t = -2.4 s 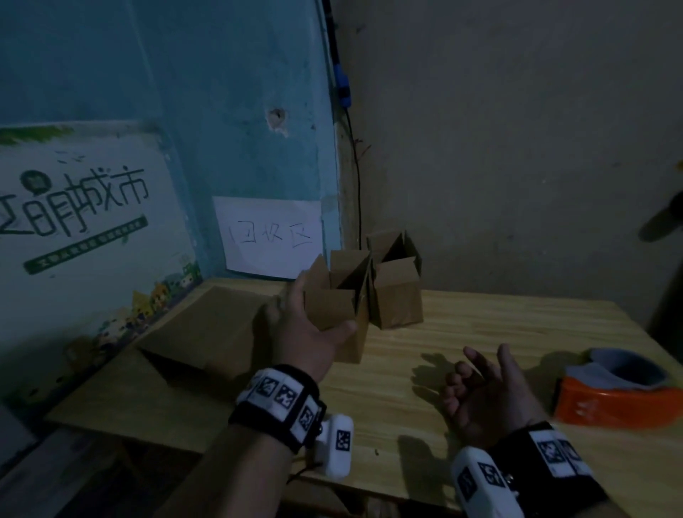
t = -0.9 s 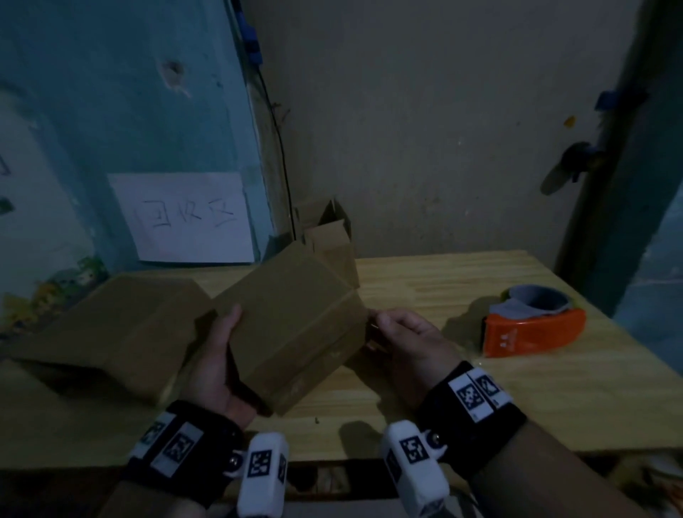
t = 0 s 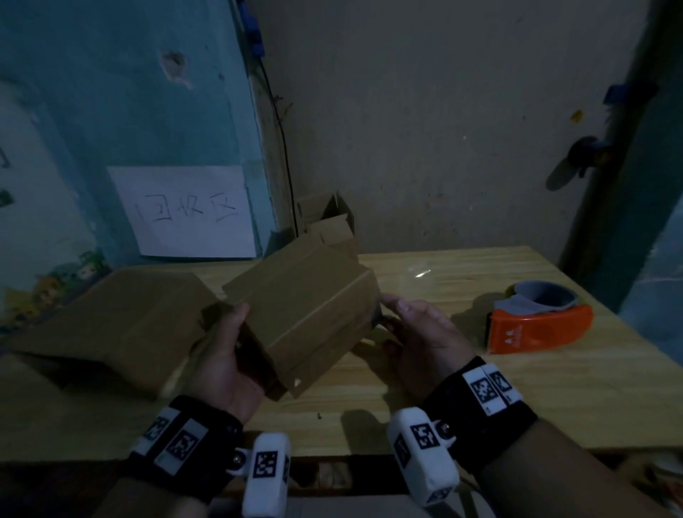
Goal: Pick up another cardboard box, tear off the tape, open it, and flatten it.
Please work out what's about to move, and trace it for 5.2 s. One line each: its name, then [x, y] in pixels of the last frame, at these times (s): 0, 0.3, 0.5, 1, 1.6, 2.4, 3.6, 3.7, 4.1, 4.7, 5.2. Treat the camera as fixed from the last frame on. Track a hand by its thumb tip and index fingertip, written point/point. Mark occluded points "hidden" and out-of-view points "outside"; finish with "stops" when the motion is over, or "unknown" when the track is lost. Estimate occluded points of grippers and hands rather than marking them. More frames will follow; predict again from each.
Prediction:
larger brown cardboard box: [303, 313] [298, 308] [295, 306] [302, 309] [294, 304] [277, 298] [272, 292] [272, 292] [238, 282] [253, 284] [257, 285]
strip of clear tape: [376, 312] [361, 323] [362, 320] [358, 327] [355, 325] [327, 361] [329, 367] [330, 369] [339, 380] [361, 353] [443, 322]
left hand: [245, 303]/[261, 301] [252, 305]/[269, 304] [253, 307]/[275, 305] [262, 311]/[270, 304] [252, 312]/[264, 302] [241, 308]/[248, 308] [237, 307]/[233, 310] [238, 307]/[232, 310] [206, 308]/[220, 305] [212, 308]/[227, 301] [215, 307]/[233, 299]
right hand: [394, 304]/[402, 316] [380, 323]/[386, 331] [371, 320]/[380, 328] [360, 333]/[366, 326] [357, 335]/[366, 335] [338, 385]/[348, 375] [340, 353]/[343, 358] [342, 346]/[344, 361] [335, 352]/[346, 376] [355, 352]/[377, 323] [453, 279]/[441, 301]

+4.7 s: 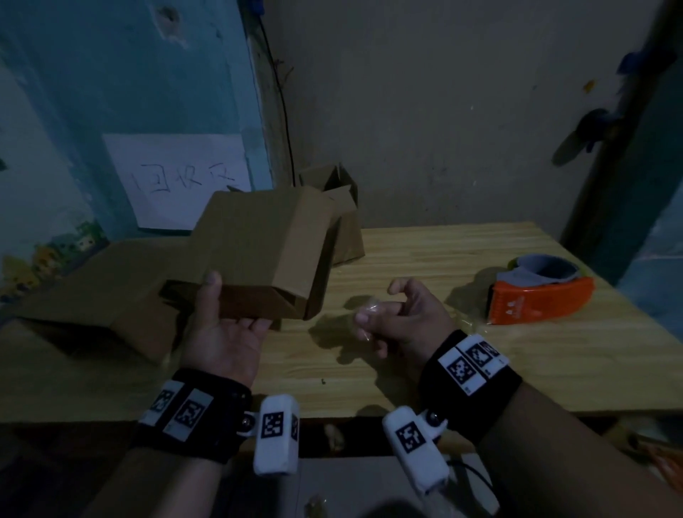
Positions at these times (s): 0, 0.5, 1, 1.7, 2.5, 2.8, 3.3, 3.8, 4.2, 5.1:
larger brown cardboard box: [256, 253] [261, 255] [267, 257] [269, 257] [280, 261] [283, 261] [291, 256] [275, 251] [292, 269] [325, 296]
strip of clear tape: [365, 320] [447, 290] [470, 301] [468, 300] [456, 325] stops
left hand: [216, 276]/[230, 270] [218, 275]/[236, 268] [219, 275]/[239, 267] [220, 276]/[243, 267] [225, 277]/[253, 266] [225, 270]/[243, 270] [237, 278]/[251, 264] [232, 275]/[256, 279] [233, 272]/[259, 269] [280, 297]/[247, 276]
right hand: [360, 320]/[381, 292] [459, 248]/[446, 270] [482, 283]/[470, 273] [491, 282]/[479, 274] [309, 348]/[320, 271] [291, 354]/[314, 287] [302, 336]/[329, 302] [296, 337]/[324, 331] [365, 262]/[387, 246] [450, 217]/[382, 243]

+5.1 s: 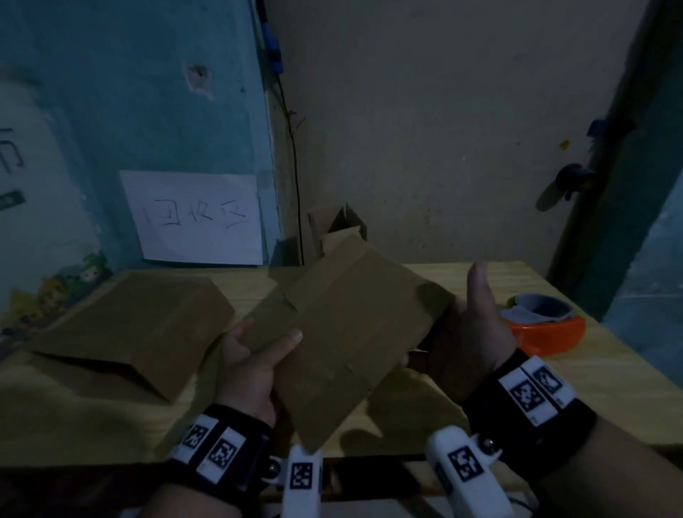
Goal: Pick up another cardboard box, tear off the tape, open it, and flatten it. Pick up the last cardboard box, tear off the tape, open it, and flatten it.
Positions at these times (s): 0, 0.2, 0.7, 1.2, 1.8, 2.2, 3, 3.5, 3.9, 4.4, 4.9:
larger brown cardboard box: [344, 333] [340, 331] [355, 307] [308, 299] [149, 302] [153, 349] [180, 336] [171, 325] stops
smaller brown cardboard box: [338, 228] [338, 228] [338, 228] [338, 228] [338, 228] [338, 228] [338, 228] [338, 228] [359, 242] [379, 227] [372, 228]
left hand: [302, 334]/[264, 312] [300, 332]/[286, 310] [290, 329]/[277, 316] [232, 329]/[224, 316] [75, 263]/[65, 272] [95, 316]/[98, 306] [189, 279]/[172, 262] [297, 225]/[295, 238] [349, 250]/[331, 225] [326, 238]/[329, 243] [311, 252]/[310, 266]
right hand: [464, 263]/[399, 284] [421, 301]/[416, 293] [465, 297]/[413, 295] [467, 305]/[394, 312] [278, 238]/[237, 266] [222, 274]/[202, 326] [323, 236]/[279, 261] [433, 245]/[400, 261] [462, 261]/[432, 272] [446, 254]/[418, 260] [401, 248]/[418, 239]

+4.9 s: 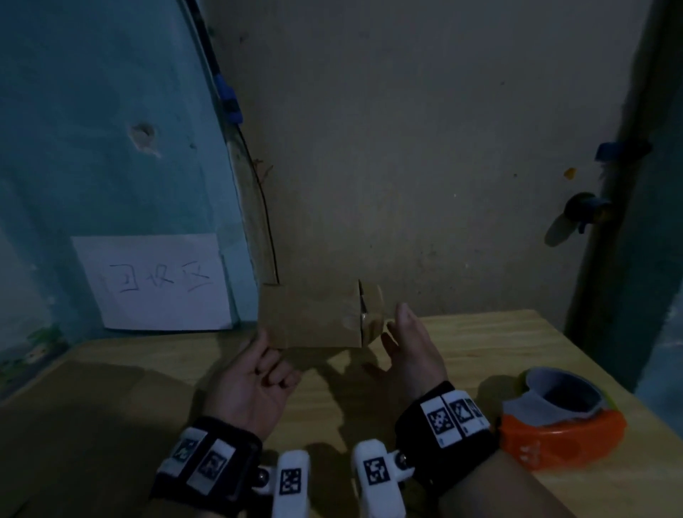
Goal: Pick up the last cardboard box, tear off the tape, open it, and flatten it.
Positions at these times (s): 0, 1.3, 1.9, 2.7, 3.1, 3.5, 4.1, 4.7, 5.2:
smaller brown cardboard box: [320, 315] [286, 335] [274, 334] [274, 334] [279, 331] [273, 331] [283, 329] [282, 329] [275, 331]
strip of clear tape: hidden [361, 337] [341, 347] [339, 352] [341, 360] [327, 354] [335, 345] [329, 344] [350, 339]
left hand: [264, 332]/[258, 354] [230, 330]/[293, 321] [232, 332]/[271, 325] [248, 335]/[288, 323] [253, 332]/[284, 322] [261, 335]/[261, 330] [271, 337]/[266, 328] [281, 344]/[246, 327] [276, 339]/[230, 329]
right hand: [377, 318]/[400, 302] [363, 335]/[365, 353] [347, 348]/[359, 360] [340, 352]/[352, 345] [350, 352]/[351, 354] [342, 367]/[344, 363] [344, 353]/[357, 347] [337, 357]/[341, 369] [347, 348]/[343, 353]

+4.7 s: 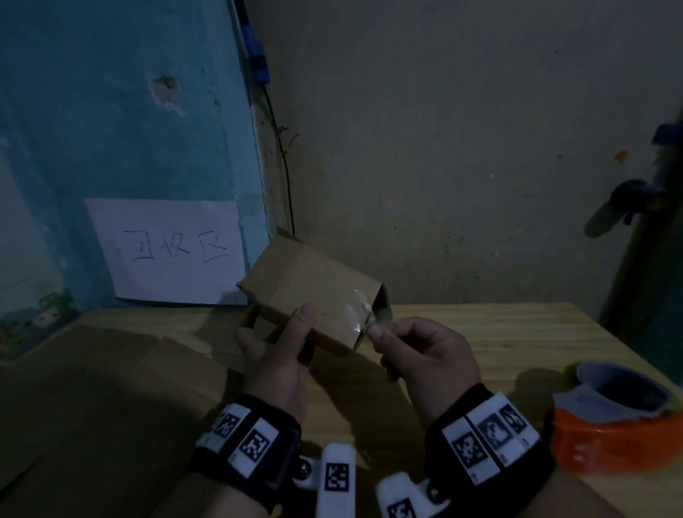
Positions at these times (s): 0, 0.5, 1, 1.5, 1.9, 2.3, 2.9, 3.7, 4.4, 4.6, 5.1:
smaller brown cardboard box: [315, 295] [307, 298] [308, 301] [301, 299] [303, 300] [305, 302] [307, 301] [300, 301] [305, 303] [309, 304] [331, 307]
strip of clear tape: [363, 317] [389, 312] [405, 323] [410, 293] [459, 329] [501, 422] [494, 427] [411, 310] hidden hidden hidden
left hand: [311, 314]/[268, 297] [307, 307]/[250, 299] [296, 308]/[252, 305] [291, 303]/[258, 309] [283, 303]/[261, 307] [303, 295]/[268, 298] [296, 302]/[293, 303] [251, 296]/[294, 299] [255, 299]/[293, 299] [257, 298]/[300, 298] [281, 297]/[318, 297]
right hand: [372, 333]/[376, 345] [385, 322]/[382, 326] [415, 315]/[400, 307] [418, 289]/[419, 272] [464, 332]/[478, 316] [487, 399]/[480, 405] [481, 411]/[478, 401] [399, 325]/[419, 324] [432, 317]/[424, 317] [388, 315]/[414, 287] [380, 332]/[405, 290]

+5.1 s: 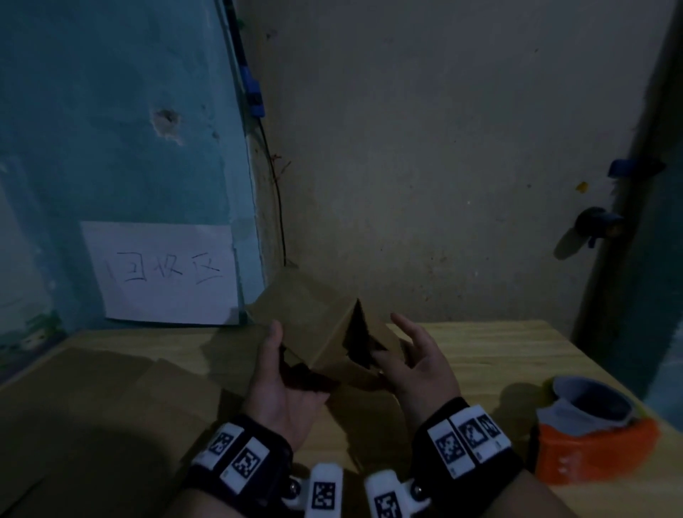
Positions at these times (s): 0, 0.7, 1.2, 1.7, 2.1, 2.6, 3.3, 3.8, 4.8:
smaller brown cardboard box: [322, 328] [325, 334] [311, 325] [328, 320] [341, 322] [365, 313] [347, 333] [337, 333] [355, 329]
left hand: [275, 320]/[310, 319] [270, 318]/[310, 318] [260, 319]/[297, 322] [303, 332]/[287, 309] [319, 345]/[279, 308] [239, 319]/[271, 304] [299, 325]/[301, 320] [282, 319]/[280, 309] [294, 335]/[262, 306]
right hand: [368, 352]/[390, 311] [383, 355]/[393, 323] [385, 338]/[391, 354] [376, 358]/[378, 344] [372, 345]/[386, 316] [401, 335]/[410, 310] [364, 355]/[436, 289] [341, 386]/[413, 286] [386, 342]/[405, 323]

